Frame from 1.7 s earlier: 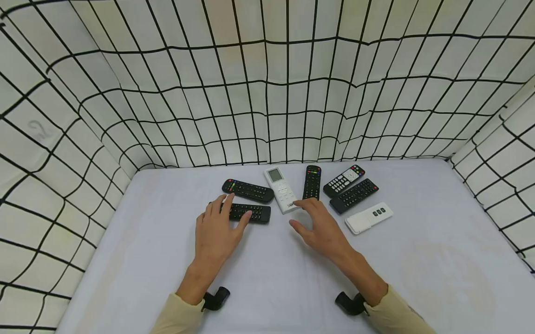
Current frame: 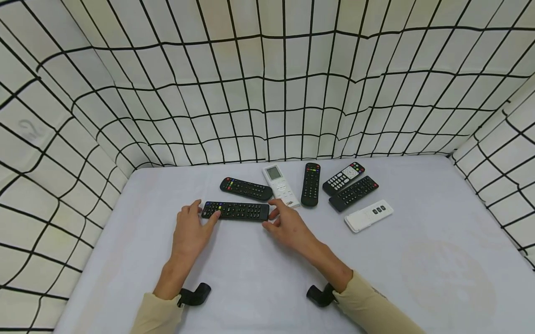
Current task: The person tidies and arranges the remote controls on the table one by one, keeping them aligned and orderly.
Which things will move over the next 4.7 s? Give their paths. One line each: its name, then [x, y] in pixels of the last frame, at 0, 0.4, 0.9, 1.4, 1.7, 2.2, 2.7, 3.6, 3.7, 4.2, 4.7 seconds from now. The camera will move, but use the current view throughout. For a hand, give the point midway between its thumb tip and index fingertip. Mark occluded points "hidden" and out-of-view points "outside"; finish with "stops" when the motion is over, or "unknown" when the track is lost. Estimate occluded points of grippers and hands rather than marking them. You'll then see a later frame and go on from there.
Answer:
long black remote control: [236, 211] [235, 211] [235, 212] [232, 213] [228, 213] [223, 213] [221, 214] [215, 213] [214, 213] [211, 211] [209, 211]
left hand: [199, 207] [200, 208] [199, 209] [196, 206] [193, 203] [191, 199] [191, 198] [191, 198] [192, 199] stops
right hand: [255, 213] [254, 213] [254, 215] [251, 222] [244, 224] [235, 229] [227, 232] [219, 231] [218, 231] [212, 227] [207, 228]

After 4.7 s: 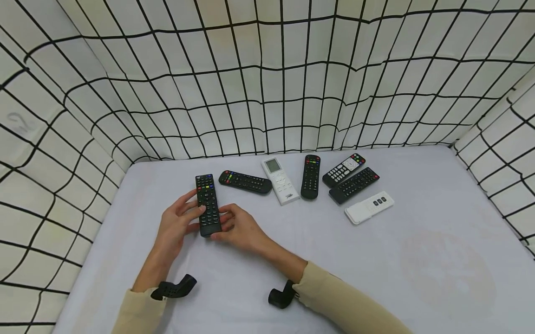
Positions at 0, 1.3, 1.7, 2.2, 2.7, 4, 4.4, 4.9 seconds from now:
long black remote control: [207, 205] [193, 210] [190, 210] stops
left hand: [191, 197] [177, 202] [175, 204] [173, 206] [172, 208] [171, 206] [172, 198] [196, 197]
right hand: [206, 223] [189, 227] [187, 227] [183, 228] [181, 228] [193, 220] [205, 210] [226, 201]

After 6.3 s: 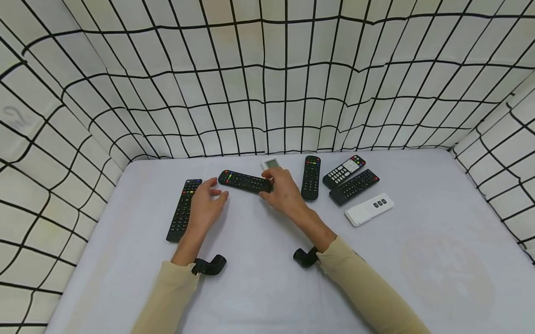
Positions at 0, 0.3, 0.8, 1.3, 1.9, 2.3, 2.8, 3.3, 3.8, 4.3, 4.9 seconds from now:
rounded black remote control: [246, 182] [246, 182] [246, 185] [241, 186] [238, 191] [236, 193] [233, 197] [231, 201] [230, 203] [227, 206] [221, 207]
left hand: [211, 184] [212, 182] [212, 181] [212, 178] [213, 179] [212, 180] [211, 182] [210, 184] [211, 188] [211, 194] [206, 198]
right hand: [251, 185] [251, 186] [254, 187] [248, 191] [241, 202] [237, 206] [233, 211] [229, 214] [226, 217] [221, 217] [216, 219]

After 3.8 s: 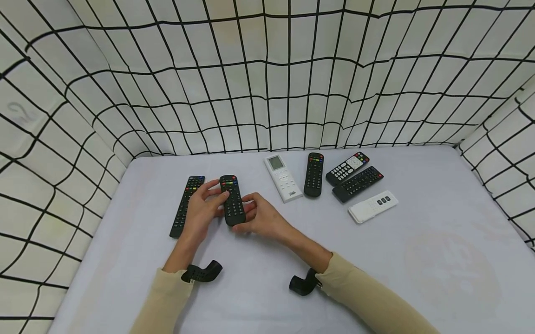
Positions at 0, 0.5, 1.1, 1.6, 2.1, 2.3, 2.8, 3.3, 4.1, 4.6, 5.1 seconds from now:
rounded black remote control: [232, 200] [230, 203] [223, 204] stops
left hand: [214, 185] [214, 191] [209, 195] [205, 196] [206, 199] [205, 199] [206, 200] [206, 200] [207, 198] [216, 192] [233, 189]
right hand: [228, 213] [224, 214] [219, 216] [216, 217] [215, 218] [214, 218] [215, 219] [215, 218] [218, 218] [231, 208] [248, 196]

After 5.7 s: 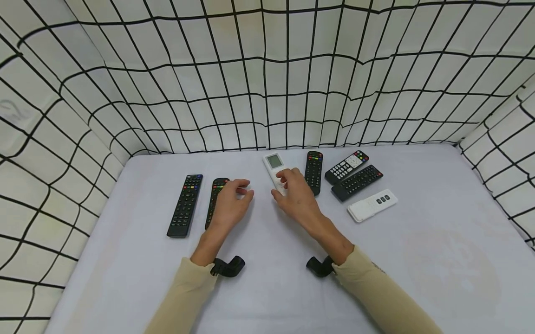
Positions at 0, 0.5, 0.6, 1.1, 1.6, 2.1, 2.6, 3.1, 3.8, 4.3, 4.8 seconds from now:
white remote with display screen: [282, 176] [282, 176] [282, 177] [276, 180] [275, 181] [273, 182] [272, 185] [270, 191] [264, 201] [260, 203] [254, 204]
left hand: [241, 187] [246, 183] [247, 182] [246, 175] [248, 173] [247, 171] [248, 172] [247, 178] [244, 185] [242, 188] [239, 189]
right hand: [264, 185] [273, 189] [274, 189] [276, 187] [277, 190] [274, 190] [269, 195] [269, 205] [261, 214] [256, 219] [251, 220]

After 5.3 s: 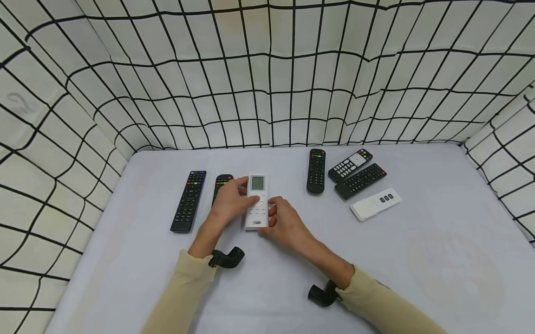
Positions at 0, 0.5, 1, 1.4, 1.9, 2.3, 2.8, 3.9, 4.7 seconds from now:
rounded black remote control: [316, 171] [316, 171] [316, 171] [316, 171] [316, 171] [316, 171] [316, 171] [307, 176] [304, 186]
left hand: [242, 187] [242, 187] [242, 188] [242, 188] [242, 189] [243, 185] [255, 178] [272, 179] [275, 179]
right hand: [252, 216] [252, 217] [252, 217] [253, 217] [258, 213] [284, 191] [307, 178] [307, 187] [308, 195]

